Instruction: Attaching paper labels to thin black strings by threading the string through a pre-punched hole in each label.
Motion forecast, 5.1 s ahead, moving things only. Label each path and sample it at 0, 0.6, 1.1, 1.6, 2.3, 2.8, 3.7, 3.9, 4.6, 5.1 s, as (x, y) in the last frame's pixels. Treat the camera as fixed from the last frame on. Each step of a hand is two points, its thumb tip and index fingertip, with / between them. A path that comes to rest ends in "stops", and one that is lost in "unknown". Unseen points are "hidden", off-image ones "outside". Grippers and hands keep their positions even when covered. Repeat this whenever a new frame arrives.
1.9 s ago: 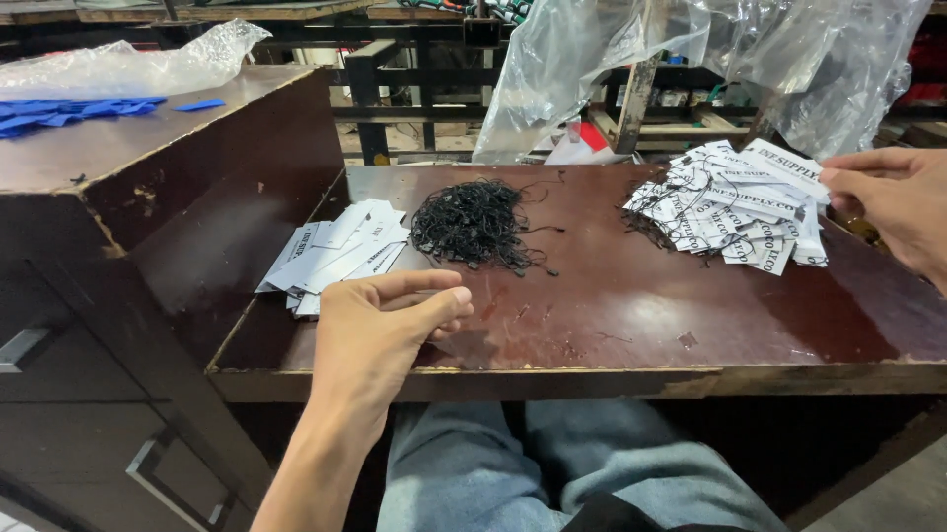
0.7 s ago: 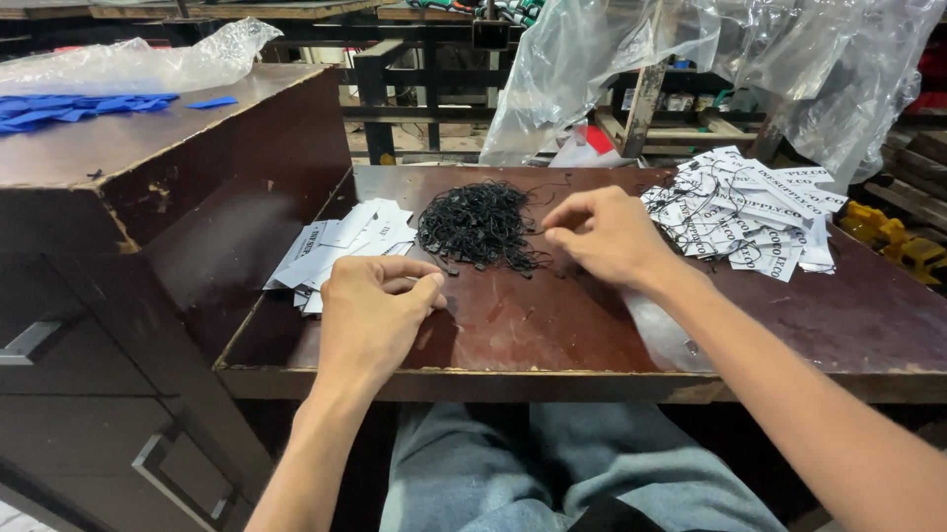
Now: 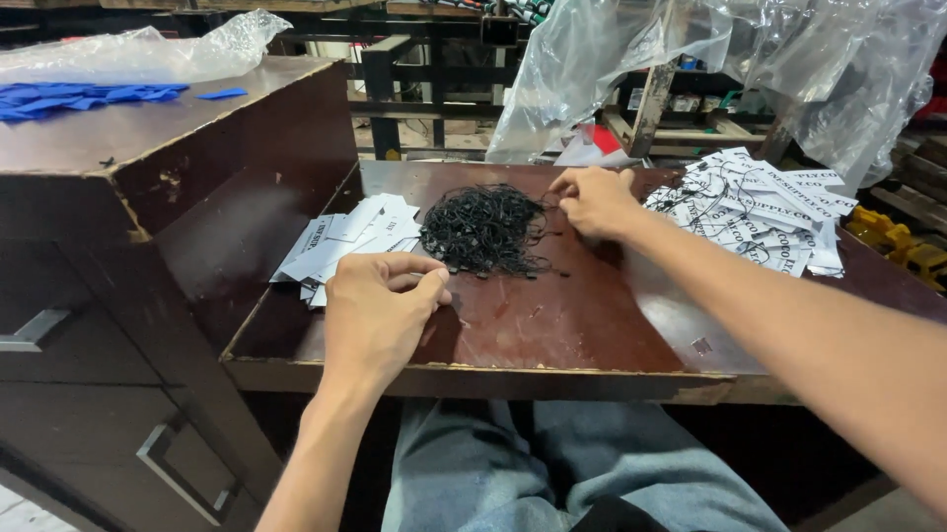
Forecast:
pile of black strings: (482, 229) (482, 229) (482, 229) (505, 234) (491, 222) stops
thin black string: hidden hidden hidden hidden (581, 202) (562, 229) (554, 259) (555, 257) (546, 263) (547, 262)
left hand: (441, 282)/(449, 274) (443, 282)/(454, 275) (454, 243)/(465, 234) (515, 226)/(525, 205) (368, 207)/(362, 190) (330, 210)/(337, 213) (542, 244)/(529, 230) (538, 242)/(519, 230) (542, 253)/(518, 230) (529, 256)/(521, 225)
right hand: (561, 200)/(549, 193) (571, 203)/(580, 215) (556, 239)/(548, 228) (560, 270)/(553, 250) (607, 176)/(605, 179) (575, 226)/(568, 228) (552, 244)/(547, 246) (553, 243)/(547, 249) (543, 244)/(542, 256) (543, 247)/(543, 260)

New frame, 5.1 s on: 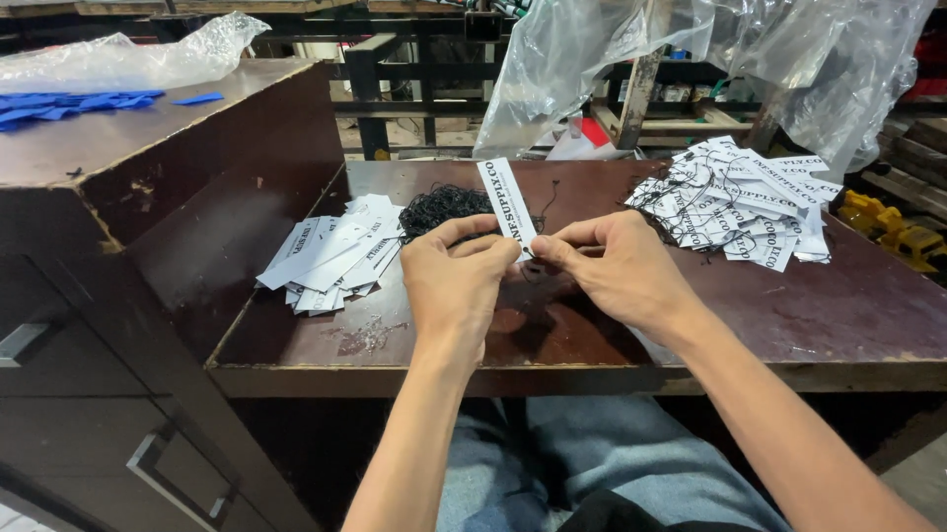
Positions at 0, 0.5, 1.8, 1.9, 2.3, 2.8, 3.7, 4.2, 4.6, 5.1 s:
white printed paper label: (507, 205) (490, 193) (471, 214) (470, 217) (466, 225) (463, 223) (449, 216) (443, 205) (430, 202) (411, 204)
thin black string: (528, 259) (529, 239) (501, 248) (495, 253) (489, 252) (496, 242) (496, 238) (494, 242) (445, 243) (449, 237)
left hand: (509, 253)/(501, 222) (483, 237)/(478, 209) (464, 250)/(468, 227) (462, 253)/(466, 234) (457, 260)/(462, 242) (452, 254)/(452, 232) (435, 250)/(443, 226) (436, 236)/(445, 208) (419, 231)/(428, 215) (396, 234)/(406, 207)
right hand: (522, 243)/(524, 256) (562, 213)/(558, 231) (533, 213)/(532, 247) (527, 210)/(518, 241) (516, 214)/(506, 242) (547, 192)/(534, 221) (586, 193)/(571, 219) (577, 206)/(562, 227) (484, 224)/(480, 256) (517, 206)/(519, 233)

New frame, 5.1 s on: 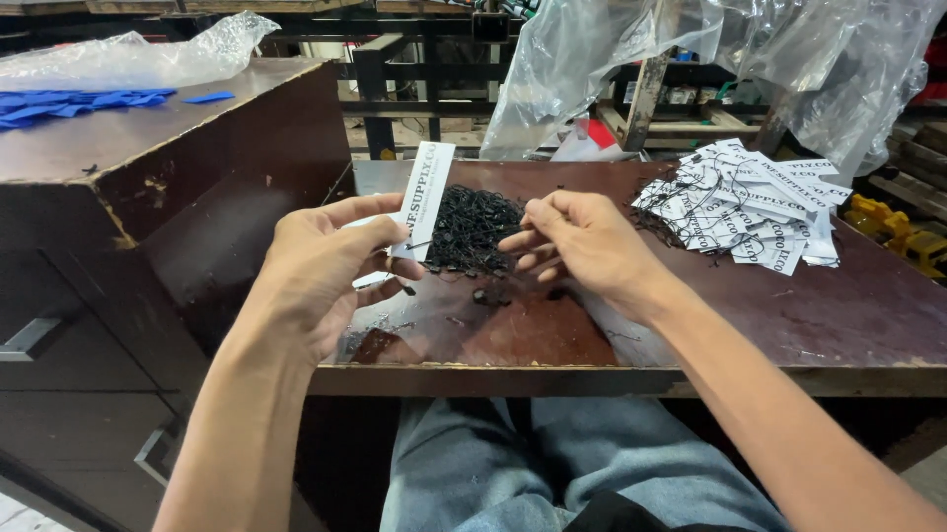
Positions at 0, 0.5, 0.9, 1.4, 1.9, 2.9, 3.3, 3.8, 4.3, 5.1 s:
white printed paper label: (423, 202) (446, 235) (524, 256) (613, 244) (790, 172) (778, 179) stops
pile of black strings: (473, 229) (473, 229) (473, 229) (473, 229) (473, 229) (473, 229) (458, 223) (464, 208) (474, 209) (474, 209)
thin black string: (459, 236) (467, 250) (506, 284) (549, 283) hidden hidden hidden hidden hidden hidden
left hand: (407, 233)/(417, 206) (420, 256)/(431, 241) (490, 271)/(502, 249) (562, 242)/(558, 244) (451, 231)/(465, 241) (427, 233)/(455, 222) (375, 260)/(367, 245) (346, 252)/(331, 232) (357, 249)/(337, 223) (351, 262)/(346, 225)
right hand: (527, 206)/(528, 233) (581, 177)/(566, 195) (625, 201)/(615, 210) (663, 216)/(653, 216) (841, 169)/(837, 162) (538, 246)/(524, 237) (496, 221)/(493, 202) (509, 213)/(492, 208) (557, 199)/(540, 191) (574, 227)/(565, 213)

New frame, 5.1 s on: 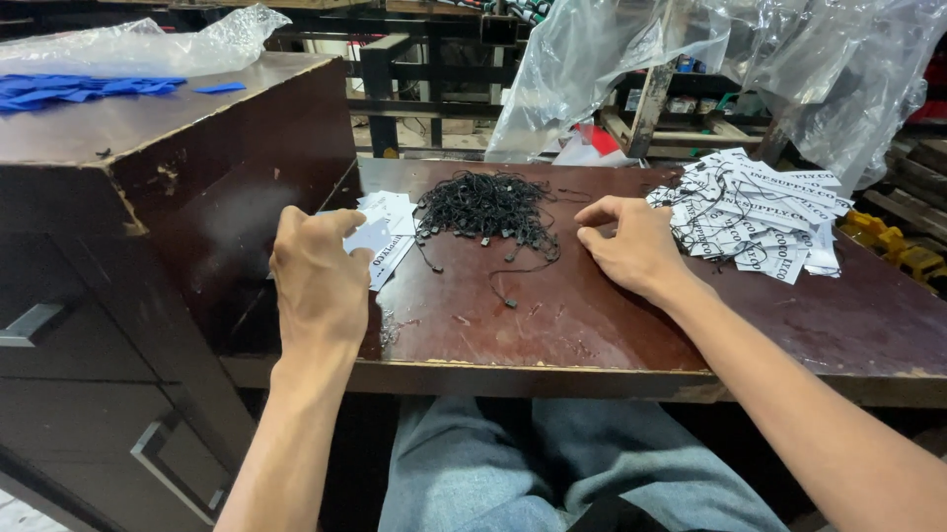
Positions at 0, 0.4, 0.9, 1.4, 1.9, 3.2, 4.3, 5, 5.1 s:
white printed paper label: hidden hidden hidden (372, 250) (441, 274) (536, 306) (545, 302) (566, 304) (570, 302)
thin black string: (518, 270) (528, 268) (544, 260) (543, 260) (533, 265) (555, 263) (547, 261) stops
left hand: (358, 258)/(354, 221) (351, 242)/(356, 224) (359, 234)/(364, 219) (408, 245)/(393, 220) (463, 241)/(452, 210) (538, 260)/(541, 249) (529, 253)/(537, 246) (533, 260)/(543, 255) (546, 262)/(556, 257)
right hand: (579, 230)/(571, 215) (570, 236)/(565, 234) (607, 231)/(609, 236) (608, 250)/(603, 237) (591, 235)/(574, 229) (554, 251)/(538, 243) (548, 266)/(536, 252) (546, 255)/(537, 245) (536, 254)/(527, 234)

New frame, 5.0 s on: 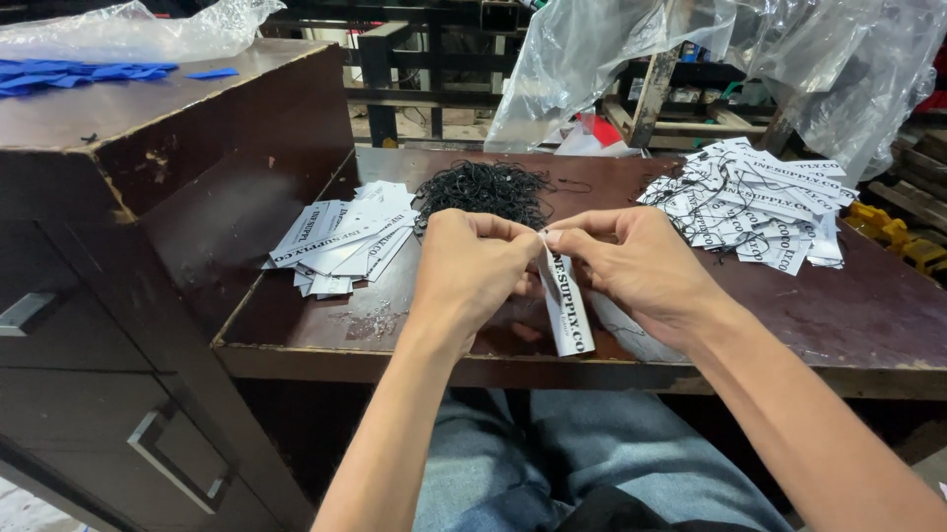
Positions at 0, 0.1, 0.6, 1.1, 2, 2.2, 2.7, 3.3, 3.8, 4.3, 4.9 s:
white printed paper label: (564, 294) (568, 292) (567, 278) (559, 257) (531, 243) (529, 243) (544, 247) (551, 252) (691, 159) (770, 165) (788, 165)
thin black string: (542, 242) (540, 242) (542, 238) (550, 228) (577, 225) (578, 227) (584, 262) (561, 246) (664, 196) hidden hidden
left hand: (531, 250)/(542, 245) (544, 252)/(554, 247) (532, 240)/(537, 236) (510, 245)/(515, 241) (486, 235)/(492, 238) (480, 236)/(488, 236) (507, 238)/(507, 242) (510, 236)/(507, 234) (516, 241)/(520, 247) (528, 263)/(534, 274) (527, 265)/(535, 274)
right hand: (544, 245)/(535, 234) (534, 244)/(525, 224) (544, 225)/(538, 215) (581, 221)/(573, 206) (658, 220)/(664, 208) (672, 234)/(672, 220) (646, 265)/(641, 257) (592, 276)/(584, 270) (726, 198)/(724, 198) (798, 184)/(810, 175) (800, 177)/(816, 177)

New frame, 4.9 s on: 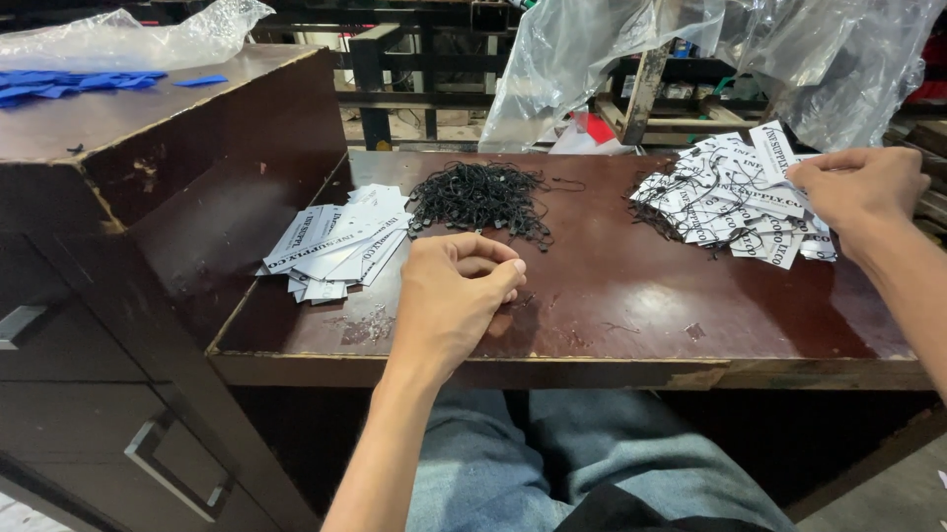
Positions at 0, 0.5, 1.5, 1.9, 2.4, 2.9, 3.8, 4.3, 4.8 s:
pile of black strings: (475, 198) (475, 198) (465, 196) (478, 201) (484, 200) (484, 200) (493, 196) (499, 209) (538, 207)
left hand: (519, 265)/(528, 275) (516, 266)/(526, 274) (517, 272)/(523, 264) (508, 257)/(513, 254) (350, 255)/(340, 230) (347, 258)/(337, 243) (298, 242)/(304, 227) (349, 261)/(335, 247) (378, 262)/(367, 254)
right hand: (791, 171)/(807, 171) (798, 156)/(815, 166) (476, 227)/(487, 196) (497, 216)/(497, 207) (503, 211)/(505, 202) (509, 215)/(510, 208) (499, 218)/(497, 204) (488, 200)/(482, 186) (401, 223)/(415, 206)

